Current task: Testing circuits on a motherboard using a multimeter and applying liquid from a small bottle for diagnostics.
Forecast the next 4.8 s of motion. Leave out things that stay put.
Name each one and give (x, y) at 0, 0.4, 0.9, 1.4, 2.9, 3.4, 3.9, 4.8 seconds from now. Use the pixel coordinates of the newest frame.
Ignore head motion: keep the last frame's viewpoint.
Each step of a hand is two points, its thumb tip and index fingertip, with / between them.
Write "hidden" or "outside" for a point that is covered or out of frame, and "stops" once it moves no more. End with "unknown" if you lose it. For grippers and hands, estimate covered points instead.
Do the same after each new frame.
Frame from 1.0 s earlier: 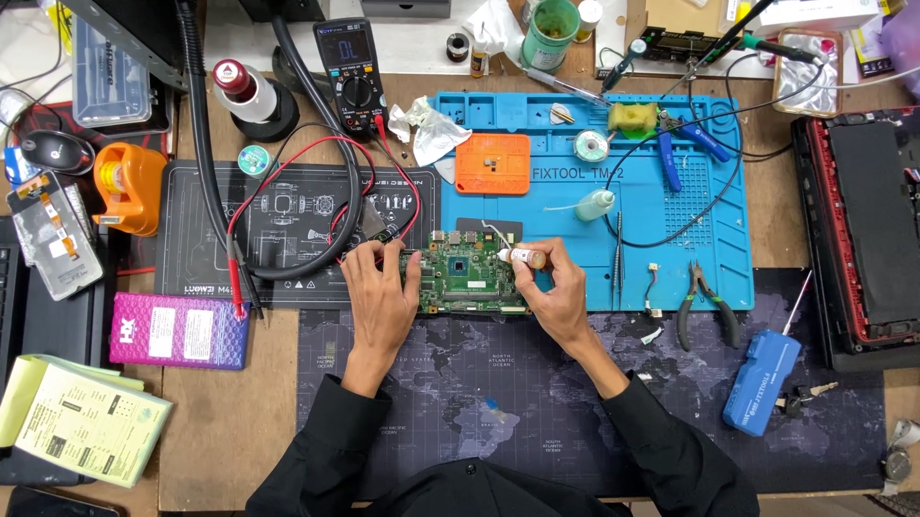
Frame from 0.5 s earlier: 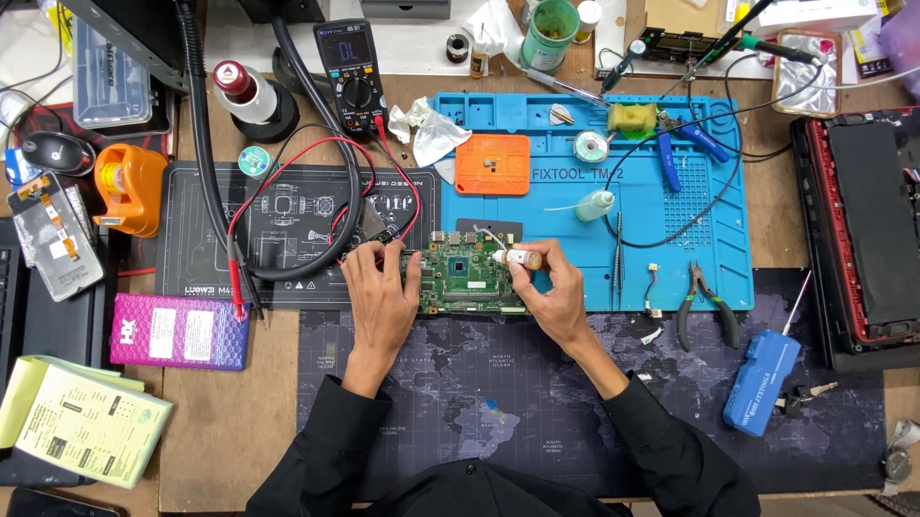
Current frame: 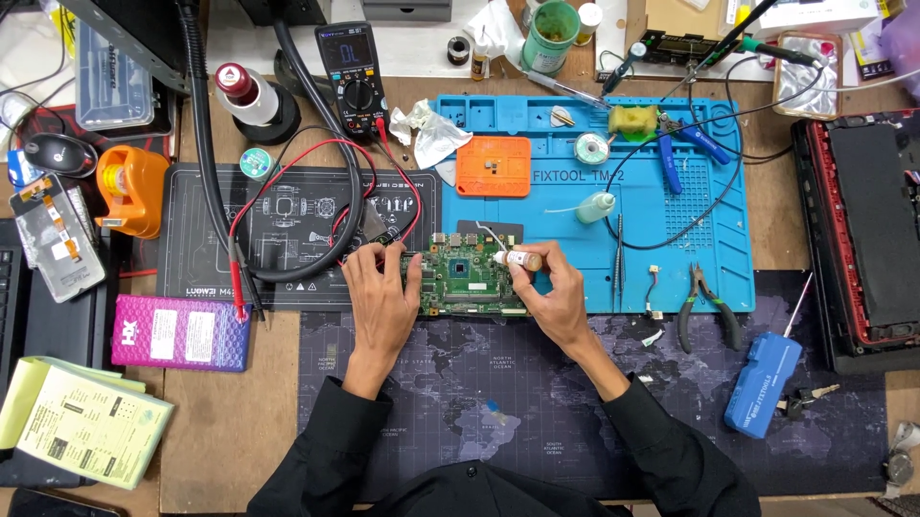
small bottle with white cap and needle tip: (520, 260) (524, 262) (523, 264) (521, 263) (528, 258) (532, 253) (573, 249) (571, 246)
left hand: (417, 257)/(403, 255) (417, 257)/(403, 256) (419, 258)/(403, 256) (418, 258)/(403, 256) (418, 258)/(403, 256) (419, 257)/(403, 256) (439, 261)/(421, 253) (558, 285)/(554, 287)
right hand: (513, 265)/(518, 252) (517, 267)/(522, 256) (516, 269)/(520, 259) (516, 268)/(519, 257) (521, 263)/(526, 255) (525, 262)/(531, 248) (569, 258)/(576, 240) (638, 274)/(644, 248)

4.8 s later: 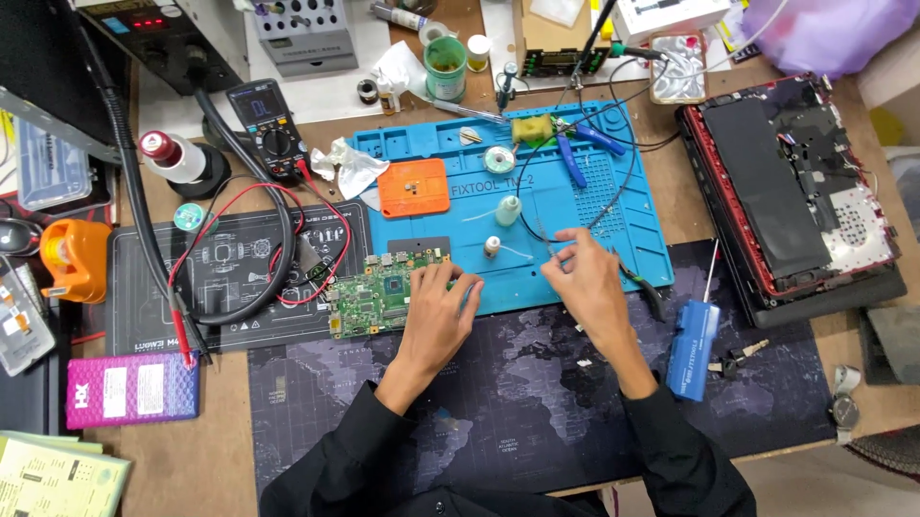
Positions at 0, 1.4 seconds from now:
left hand: (478, 283)/(478, 286) (200, 246)/(180, 223)
right hand: (554, 262)/(557, 239) (235, 203)/(240, 200)

